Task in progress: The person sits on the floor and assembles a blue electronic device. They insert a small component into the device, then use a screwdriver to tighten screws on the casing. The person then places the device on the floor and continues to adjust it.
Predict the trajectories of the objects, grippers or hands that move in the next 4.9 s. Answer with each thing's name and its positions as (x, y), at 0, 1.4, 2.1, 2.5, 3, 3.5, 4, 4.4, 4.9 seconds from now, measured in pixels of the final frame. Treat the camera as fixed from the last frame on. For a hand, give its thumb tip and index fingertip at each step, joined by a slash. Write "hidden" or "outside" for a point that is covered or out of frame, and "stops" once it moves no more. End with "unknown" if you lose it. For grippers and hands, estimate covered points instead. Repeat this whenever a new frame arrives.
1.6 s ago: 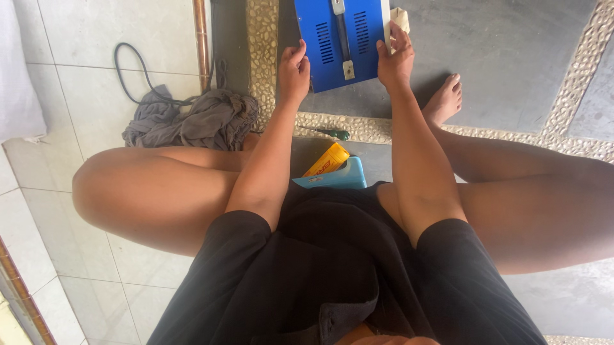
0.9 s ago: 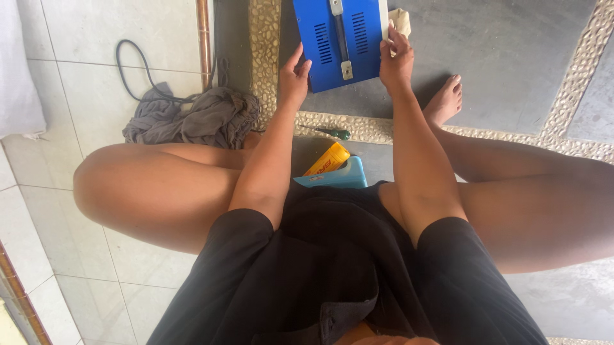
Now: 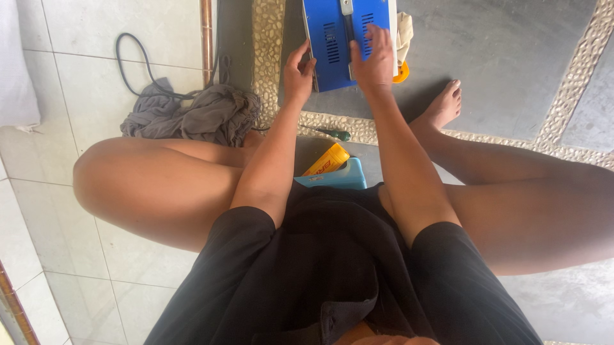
blue vented metal cover with handle: (349, 38) (366, 40) (345, 26) (344, 32) stops
right hand: (356, 45)/(371, 29) (391, 37)/(383, 38) (416, 20)/(412, 21) (389, 46)/(391, 42) (382, 48)/(387, 45) (381, 52)/(389, 48) (389, 47)/(398, 38) (383, 30)/(396, 4) (399, 28)/(395, 15)

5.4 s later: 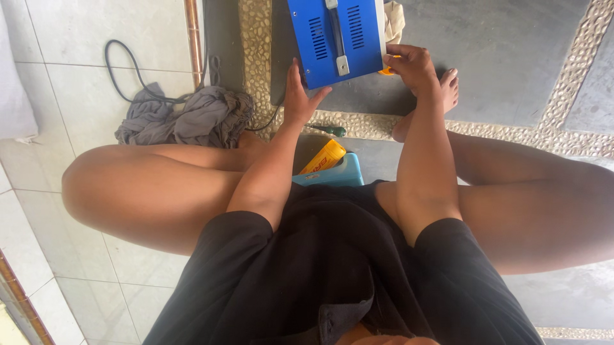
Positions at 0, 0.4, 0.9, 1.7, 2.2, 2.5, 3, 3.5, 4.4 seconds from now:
blue vented metal cover with handle: (337, 34) (338, 35) (336, 36) (337, 37) (338, 37) (338, 36) (338, 37) (337, 37) (319, 54)
left hand: (330, 86)/(296, 58) (324, 89)/(302, 64) (319, 88)/(303, 65) (298, 48)/(294, 26) (301, 47)/(293, 25) (302, 47)/(294, 24) (303, 47)/(295, 24) (304, 48)/(294, 25) (243, 81)/(241, 77)
right hand: (385, 59)/(386, 47) (382, 69)/(385, 50) (379, 70)/(382, 52) (383, 41)/(390, 27) (380, 42)/(386, 27) (380, 42)/(386, 27) (380, 42)/(386, 27) (380, 45)/(383, 29) (338, 16)/(346, 25)

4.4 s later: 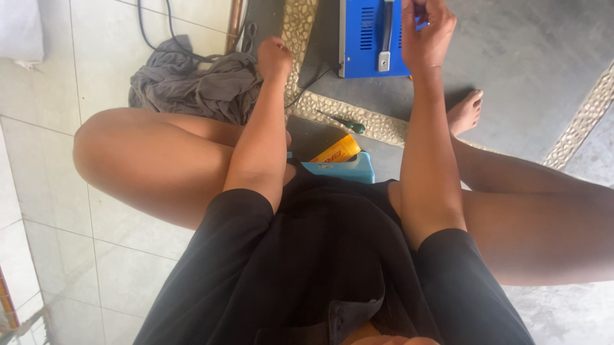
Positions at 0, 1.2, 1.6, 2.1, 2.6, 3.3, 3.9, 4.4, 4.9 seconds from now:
blue vented metal cover with handle: (384, 32) (410, 41) stops
small screw: hidden hidden hidden hidden hidden (442, 90) (432, 88) (430, 86) (426, 85)
left hand: (284, 47)/(282, 43) (403, 24)/(407, 19) (403, 26)/(408, 22) (412, 36)/(411, 33) (415, 76)/(413, 74) (418, 78)/(418, 70) (414, 71)/(415, 68) (416, 73)/(417, 68) (415, 82)/(417, 77)
right hand: outside/(416, 9) (448, 68)/(445, 73) (440, 70)/(443, 74) (460, 52)/(462, 52) (442, 73)/(441, 73) (448, 87)/(446, 86) (431, 88)/(434, 86) stops

